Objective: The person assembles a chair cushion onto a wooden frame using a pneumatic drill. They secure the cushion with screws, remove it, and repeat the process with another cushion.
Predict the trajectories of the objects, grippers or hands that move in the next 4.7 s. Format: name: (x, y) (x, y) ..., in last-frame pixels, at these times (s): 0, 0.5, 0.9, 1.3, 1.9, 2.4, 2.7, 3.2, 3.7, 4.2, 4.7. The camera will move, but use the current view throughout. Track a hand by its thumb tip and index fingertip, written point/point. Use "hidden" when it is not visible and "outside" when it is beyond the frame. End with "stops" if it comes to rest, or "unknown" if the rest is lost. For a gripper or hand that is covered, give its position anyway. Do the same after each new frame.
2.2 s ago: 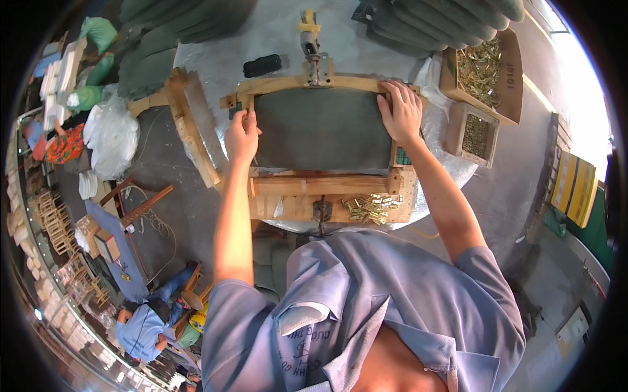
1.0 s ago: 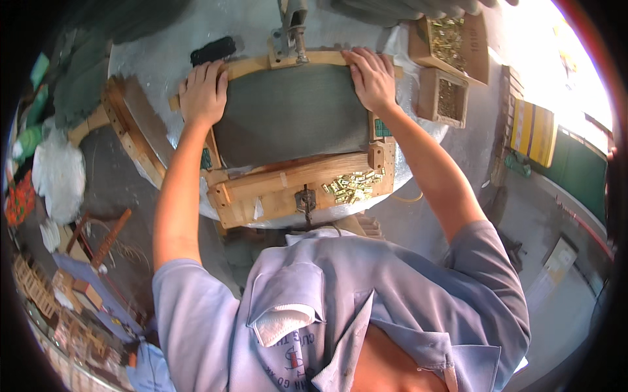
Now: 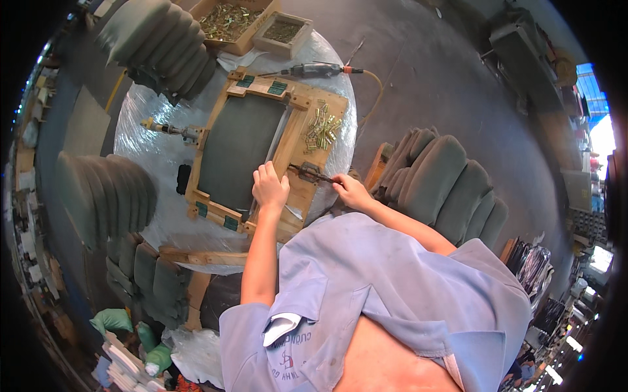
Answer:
curved wooden bar with holes: (204, 258) (204, 258) (204, 258) (204, 258) (200, 254) (220, 170) (206, 142) (211, 139) (210, 148) stops
red-handled toggle clamp: (312, 173) (312, 175) (285, 170) (294, 171) (307, 173) stops
left hand: (284, 176)/(271, 163) (277, 171)/(251, 159) (276, 175)/(252, 157) (256, 180)/(236, 174) (210, 249)/(209, 251) (225, 195)/(211, 186) (213, 154)/(200, 154) (219, 151)/(206, 147) (222, 145)/(210, 144) stops
right hand: (334, 184)/(333, 180) (331, 181)/(337, 183) (261, 170)/(272, 167) (266, 154)/(278, 156) (267, 149)/(279, 150) (267, 151)/(276, 151) (265, 150)/(273, 150) (268, 151)/(276, 152) (270, 149)/(280, 152) (231, 123)/(237, 123) (140, 128)/(146, 126)

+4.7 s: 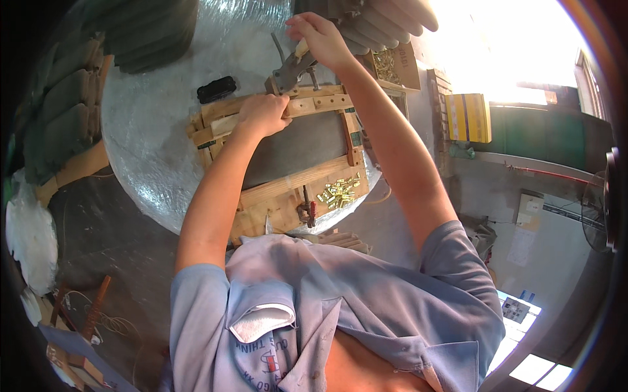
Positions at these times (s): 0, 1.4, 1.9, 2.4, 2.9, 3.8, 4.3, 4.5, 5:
pneumatic drill: (375, 152) (375, 152) (375, 152) (375, 152) (375, 152) (375, 152) (373, 151) (366, 147) (390, 165)
curved wooden bar with holes: (283, 109) (278, 113) (279, 116) (271, 118) (292, 108) stops
left hand: (287, 121)/(278, 108) (283, 126)/(268, 113) (284, 127)/(268, 116) (281, 126)/(266, 115) (177, 163)/(180, 167) (173, 160)/(176, 174) (301, 208)/(297, 207) (323, 209)/(321, 209) (354, 199)/(347, 196)
right hand: (295, 21)/(288, 23) (267, 23)/(273, 26) (266, 28)/(270, 39) (258, 36)/(265, 46) (353, 116)/(354, 116) (342, 111)/(341, 118) (371, 171)/(383, 157) (361, 154)/(368, 136) (385, 175)/(393, 161)

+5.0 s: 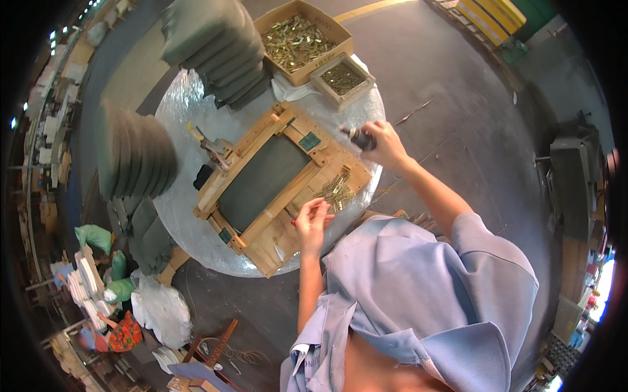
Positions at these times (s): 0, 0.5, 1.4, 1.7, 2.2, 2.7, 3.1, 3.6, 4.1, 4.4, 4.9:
pneumatic drill: (365, 139) (375, 187) (390, 133) (387, 72) (379, 78) (385, 95) (377, 136) (375, 140) (381, 146) (375, 147) (377, 150)
left hand: (323, 202)/(324, 200) (367, 178)/(366, 188) (312, 210)/(326, 202) (257, 253)/(265, 248) (264, 236)/(267, 229) (273, 161)/(285, 159) (275, 143)/(290, 163) (234, 189)/(254, 174) (237, 247)/(245, 245) (223, 279)/(236, 277) (279, 227)/(285, 237)
right hand: (366, 153)/(363, 133) (379, 200)/(383, 176) (384, 126)/(386, 116) (369, 66)/(382, 60) (368, 69)/(377, 67) (386, 86)/(387, 79) (377, 130)/(374, 116) (369, 135)/(367, 122) (370, 145)/(372, 130) (367, 143)/(366, 130) (367, 149)/(368, 134)

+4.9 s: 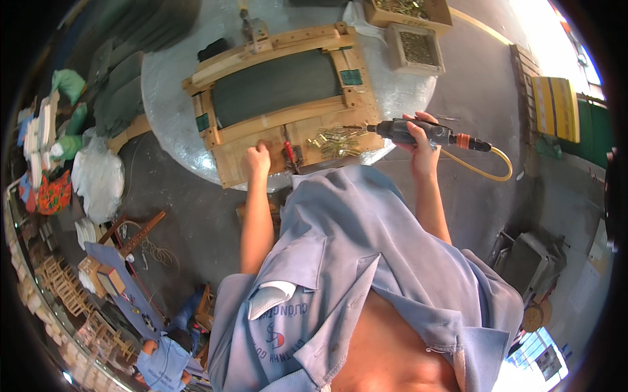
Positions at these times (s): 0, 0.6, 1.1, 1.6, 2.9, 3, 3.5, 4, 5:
pneumatic drill: (416, 132) (416, 139) (421, 139) (416, 143) (413, 146) (415, 147) (418, 145) (428, 139) (390, 57)
left hand: (262, 141)/(260, 153) (262, 146)/(260, 155) (261, 146)/(261, 154) (247, 140)/(256, 140) (322, 119)/(326, 129) (320, 113)/(321, 124) (210, 101)/(207, 110) (214, 98)/(213, 100) (218, 88)/(217, 93)
right hand: (410, 124)/(417, 113) (401, 134)/(414, 120) (408, 134)/(421, 120) (401, 140)/(413, 124) (412, 141)/(418, 123) (413, 143)/(419, 125) (402, 142)/(415, 128) (414, 135)/(428, 121) (373, 53)/(387, 40)

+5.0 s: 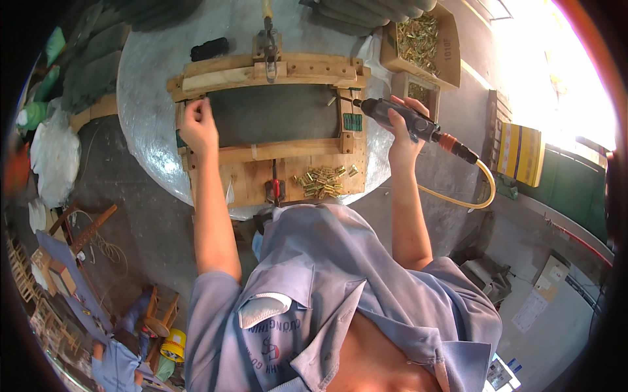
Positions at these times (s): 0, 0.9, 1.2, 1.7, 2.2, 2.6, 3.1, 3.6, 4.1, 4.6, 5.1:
pneumatic drill: (404, 120) (407, 120) (424, 140) (432, 174) (423, 179) (430, 176) (429, 176) (423, 165) (410, 115) (395, 103) (392, 100)
left hand: (207, 100)/(204, 104) (325, 114)/(334, 98) (325, 109)/(327, 97) (291, 88)/(312, 88) (309, 97)/(341, 100) (324, 116)/(336, 120) (326, 115)/(329, 115) (327, 113)/(330, 115) (323, 115)/(331, 98) (324, 112)/(332, 99) (283, 111)/(300, 106)
right hand: (391, 113)/(406, 100) (395, 113)/(412, 101) (419, 132)/(433, 122) (430, 169)/(442, 154) (414, 175)/(430, 154) (431, 173)/(440, 155) (428, 172)/(439, 154) (420, 160)/(432, 145) (390, 106)/(412, 98) (369, 95)/(389, 83) (368, 98)/(383, 83)

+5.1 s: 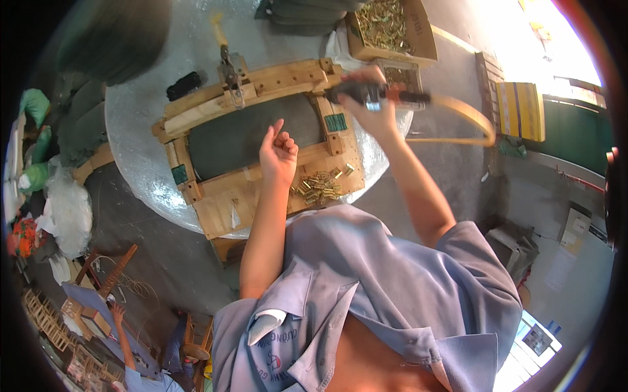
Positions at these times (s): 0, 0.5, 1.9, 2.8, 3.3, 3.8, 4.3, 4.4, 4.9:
pneumatic drill: (365, 94) (399, 197) (406, 179) (411, 158) (400, 152) (401, 102) (376, 94) stops
left hand: (265, 128)/(280, 120) (254, 139)/(288, 127) (287, 155)/(292, 152) (300, 160)/(304, 160) (290, 144)/(294, 148) (246, 116)/(250, 128) stops
right hand: (340, 97)/(351, 79) (377, 199)/(403, 172) (400, 181)/(413, 151) (413, 159)/(414, 132) (405, 149)/(404, 129) (379, 100)/(394, 79) (354, 96)/(365, 75) (353, 95)/(365, 74) (350, 97)/(360, 76)

